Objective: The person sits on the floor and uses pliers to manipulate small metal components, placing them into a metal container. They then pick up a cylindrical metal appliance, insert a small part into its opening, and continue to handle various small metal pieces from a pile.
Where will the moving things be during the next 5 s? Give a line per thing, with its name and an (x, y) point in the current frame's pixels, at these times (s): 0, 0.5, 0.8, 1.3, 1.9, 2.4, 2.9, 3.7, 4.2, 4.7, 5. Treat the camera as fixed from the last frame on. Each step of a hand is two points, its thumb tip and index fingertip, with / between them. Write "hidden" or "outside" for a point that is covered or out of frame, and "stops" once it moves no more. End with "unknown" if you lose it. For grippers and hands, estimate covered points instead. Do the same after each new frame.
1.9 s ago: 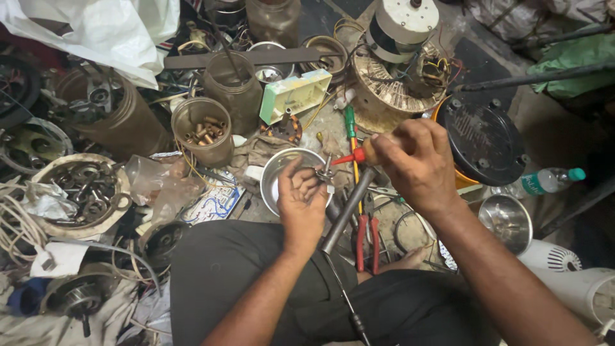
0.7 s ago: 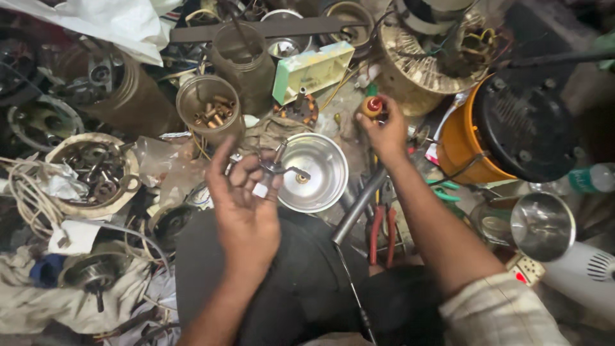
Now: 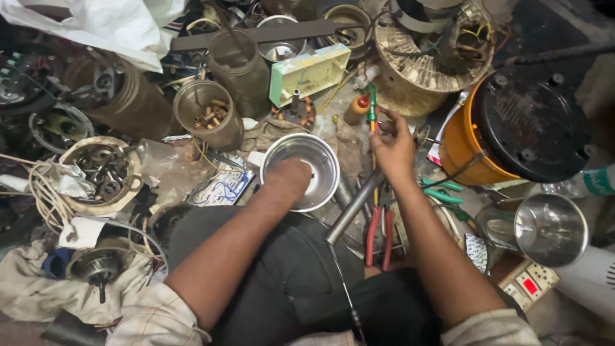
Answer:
left hand: (306, 178)/(303, 177) (303, 183)/(304, 176) (308, 181)/(308, 174) (305, 178)/(306, 169) (310, 182)/(316, 175) (307, 179)/(308, 173) (308, 157)/(297, 145) (146, 233)/(137, 217) (308, 216)/(308, 211) (52, 239)/(38, 235) (56, 222)/(47, 213)
right hand: (372, 135)/(389, 112) (381, 139)/(396, 116) (374, 142)/(382, 119) (334, 177)/(333, 152) (337, 173)/(334, 149) (338, 172)/(336, 149) (337, 167)/(335, 146) (225, 283)/(220, 267) (360, 245)/(358, 242) (362, 220)/(367, 223) (350, 220)/(354, 224)

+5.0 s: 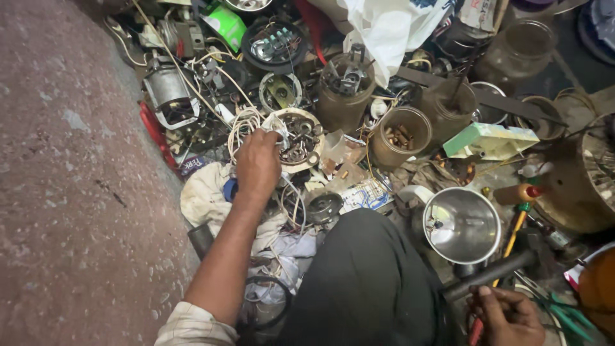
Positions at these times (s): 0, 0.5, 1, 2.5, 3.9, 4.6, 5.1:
steel mixer jar with cream base: (460, 225) (460, 225) (460, 225) (460, 225) (395, 256) (485, 248) (481, 244)
tiny metal washer: hidden hidden hidden (476, 282) hidden outside (596, 277)
left hand: (276, 147)/(277, 138) (282, 143)/(286, 134) (300, 144)/(310, 138) (484, 280)/(479, 271) (434, 282)/(434, 261) (528, 285)/(548, 244) (500, 268)/(527, 222)
right hand: (486, 290)/(488, 296) (480, 285)/(485, 286) (486, 292)/(488, 295) (476, 293)/(481, 272) (508, 281)/(503, 276) outside (602, 289)/(607, 278)

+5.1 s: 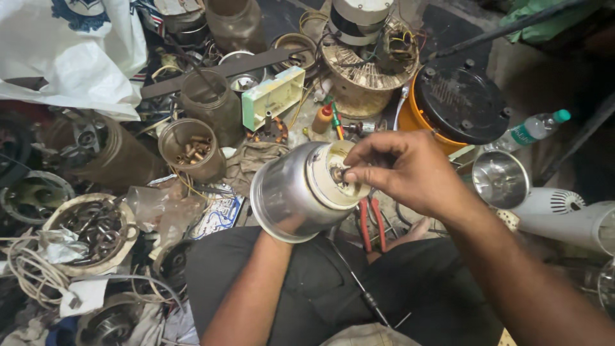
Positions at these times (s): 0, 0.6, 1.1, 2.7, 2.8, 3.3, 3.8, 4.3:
steel mixer jar with cream base: (306, 190) (312, 188) (327, 188) (339, 193) (350, 184) (289, 156) (280, 165) (249, 109)
red-handled pliers: (371, 219) (371, 219) (371, 219) (371, 219) (371, 219) (371, 219) (377, 200) (383, 197)
left hand: (313, 207)/(310, 154) (299, 209)/(282, 162) (273, 206)/(251, 165) (273, 205)/(252, 167) (284, 203)/(265, 165) (295, 182)/(274, 147) (297, 160)/(275, 130) (270, 99)/(259, 82)
right hand: (350, 178)/(349, 167) (361, 178)/(361, 164) (385, 155)/(386, 152) unknown

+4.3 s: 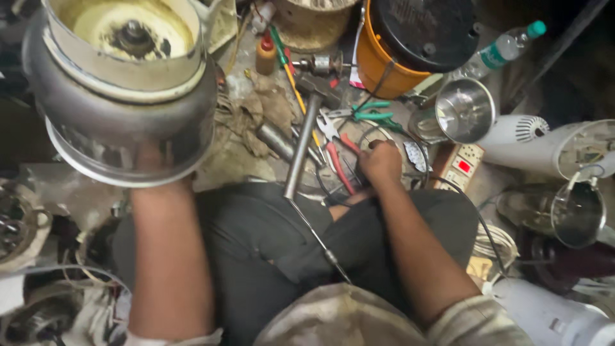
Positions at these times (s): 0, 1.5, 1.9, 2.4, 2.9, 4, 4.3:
steel mixer jar with cream base: (123, 82) (143, 95) (149, 96) (150, 96) (152, 88) (183, 135) (237, 213)
hammer with steel handle: (306, 135) (335, 132) (330, 128) (340, 135) stops
left hand: (143, 66)/(129, 40) (152, 91)/(149, 67) (153, 86)/(150, 62) (155, 87)/(151, 64) (151, 82)/(146, 60) (187, 113)/(179, 87) (276, 198)/(270, 155)
right hand: (360, 151)/(369, 148) (335, 152)/(349, 149) (331, 154)/(338, 142) (303, 158)/(308, 137) (344, 120)/(345, 128) (300, 162)/(293, 154) (361, 164)/(352, 143)

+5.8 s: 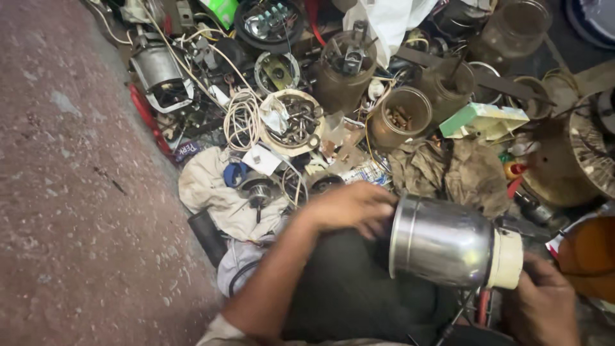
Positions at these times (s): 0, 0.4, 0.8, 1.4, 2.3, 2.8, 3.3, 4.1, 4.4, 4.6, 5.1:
steel mixer jar with cream base: (454, 244) (438, 232) (438, 230) (437, 232) (433, 232) (433, 233) (434, 237) (432, 233) (432, 233) (432, 231) (443, 231)
small crumpled white packet: (275, 115) (275, 115) (275, 115) (275, 115) (275, 115) hidden hidden (268, 104) (270, 101) (260, 95) (354, 275)
left hand: (380, 206)/(391, 199) (264, 109)/(262, 95) (269, 108)/(277, 97) (280, 109)/(287, 97) (273, 80)/(270, 77) (292, 81)/(282, 74) (290, 91)/(285, 83) (276, 115)/(263, 77) (274, 115)/(268, 87) (268, 101)/(262, 77) (352, 272)/(374, 265)
right hand: (505, 263)/(506, 258) (493, 252)/(493, 244) (492, 251)/(492, 241) (491, 254)/(492, 245) (489, 255)/(492, 243) (487, 256)/(489, 243) (489, 259)/(491, 247) (490, 256)/(490, 246) (491, 255)/(491, 246) (488, 255)/(487, 243) (494, 251)/(494, 244)

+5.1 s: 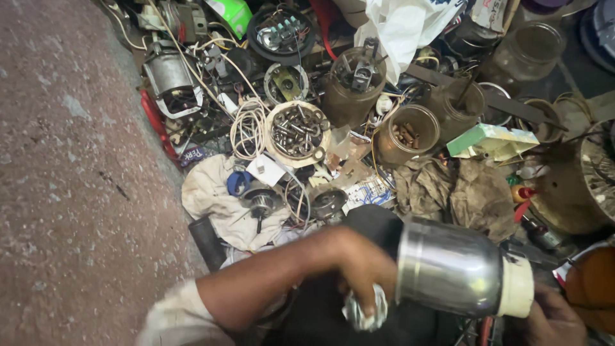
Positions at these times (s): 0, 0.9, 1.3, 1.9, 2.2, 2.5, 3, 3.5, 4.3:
steel mixer jar with cream base: (461, 269) (432, 260) (431, 264) (431, 261) stops
small crumpled white packet: (365, 309) (355, 332) stops
left hand: (363, 307)/(386, 302) (331, 316)/(344, 307) (274, 130)/(275, 122) (280, 140)/(287, 137) (279, 140)/(280, 140) (268, 126)/(265, 118) (259, 127)/(258, 122) (272, 132)/(277, 125) (266, 139)/(265, 131)
right hand: (517, 296)/(518, 288) (488, 283)/(489, 276) (492, 285)/(490, 279) (488, 281)/(488, 276) (490, 282)/(488, 276) (491, 282)/(489, 276) (485, 279)/(485, 274) (488, 278)/(486, 273) (491, 278)/(488, 273)

